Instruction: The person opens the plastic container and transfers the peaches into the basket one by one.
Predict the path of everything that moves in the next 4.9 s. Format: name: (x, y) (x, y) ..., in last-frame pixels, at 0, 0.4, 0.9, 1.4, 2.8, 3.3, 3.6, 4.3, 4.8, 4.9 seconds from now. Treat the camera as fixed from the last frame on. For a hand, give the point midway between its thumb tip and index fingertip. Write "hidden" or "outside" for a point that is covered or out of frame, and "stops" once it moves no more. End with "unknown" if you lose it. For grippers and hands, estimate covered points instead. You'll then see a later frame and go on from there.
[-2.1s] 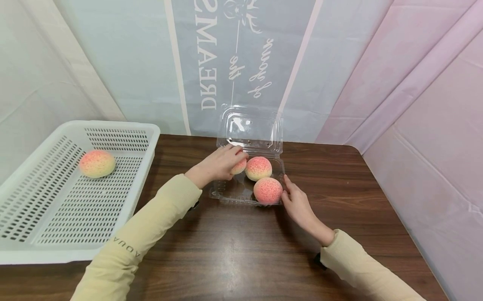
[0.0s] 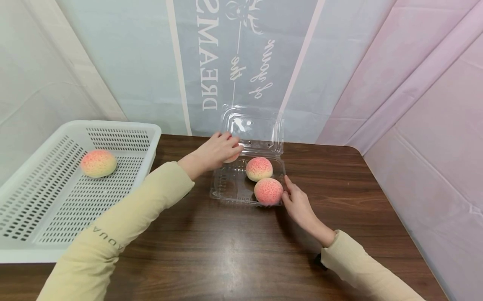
pink and yellow peach: (229, 152) (227, 152) (224, 152) (219, 149) (200, 141) (190, 138) (184, 137) (168, 134) (156, 133) (153, 133)
left hand: (240, 153) (240, 153) (237, 152) (231, 149) (211, 138) (195, 140) (189, 140) (172, 135) (160, 136) (157, 136)

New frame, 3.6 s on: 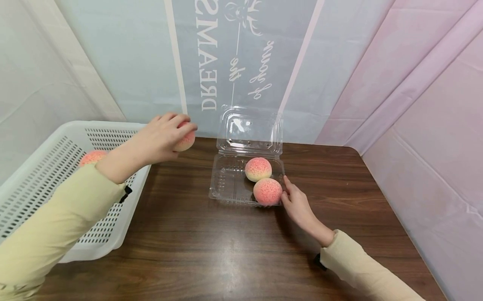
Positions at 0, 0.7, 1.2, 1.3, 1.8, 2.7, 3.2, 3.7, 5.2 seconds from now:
pink and yellow peach: (183, 138) (167, 136) (156, 135) (152, 135) (141, 134) (133, 143) (134, 150) (133, 155) (131, 162)
left hand: (188, 141) (171, 137) (159, 137) (156, 137) (144, 137) (137, 145) (138, 151) (137, 157) (143, 155)

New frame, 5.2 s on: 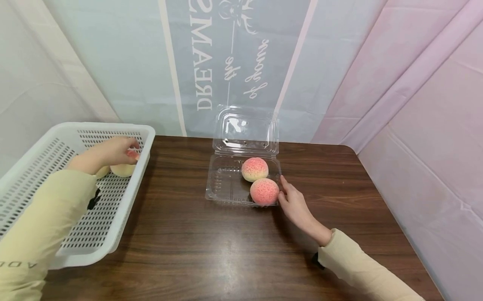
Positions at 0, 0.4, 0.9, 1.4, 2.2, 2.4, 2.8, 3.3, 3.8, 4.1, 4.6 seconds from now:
left hand: (137, 155) (138, 150) (139, 145) (145, 141) (162, 142) (166, 143) (173, 145) (181, 145) (188, 146) (193, 148) (200, 150)

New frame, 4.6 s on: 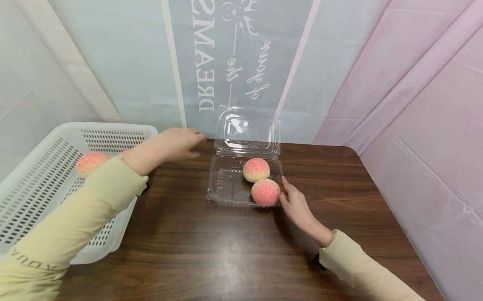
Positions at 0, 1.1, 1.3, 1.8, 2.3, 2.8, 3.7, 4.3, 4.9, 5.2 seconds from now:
left hand: (202, 151) (217, 159) (221, 162) (230, 166) (240, 171) (249, 175) (258, 184) (262, 186) (268, 189) (269, 191)

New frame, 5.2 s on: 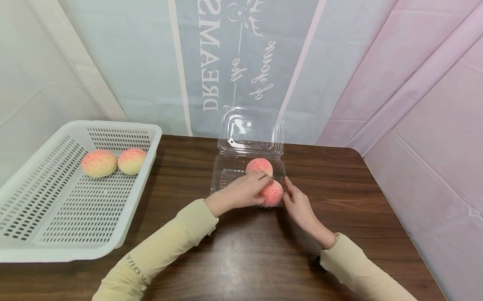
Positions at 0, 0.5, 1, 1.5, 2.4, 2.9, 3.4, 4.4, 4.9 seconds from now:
left hand: (272, 191) (278, 193) (281, 196) (280, 197) (282, 199) (281, 199) (278, 197) (275, 192) (276, 188)

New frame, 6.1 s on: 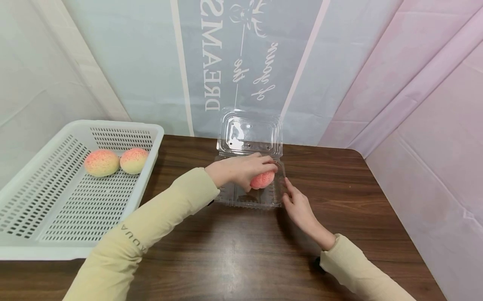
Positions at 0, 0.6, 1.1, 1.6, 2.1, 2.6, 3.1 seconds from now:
pink and yellow peach: (261, 176) (254, 174) (246, 171) (240, 168) (234, 165) (228, 161) (222, 157)
left hand: (266, 182) (260, 182) (253, 177) (254, 172) (245, 166) (236, 161) (230, 158)

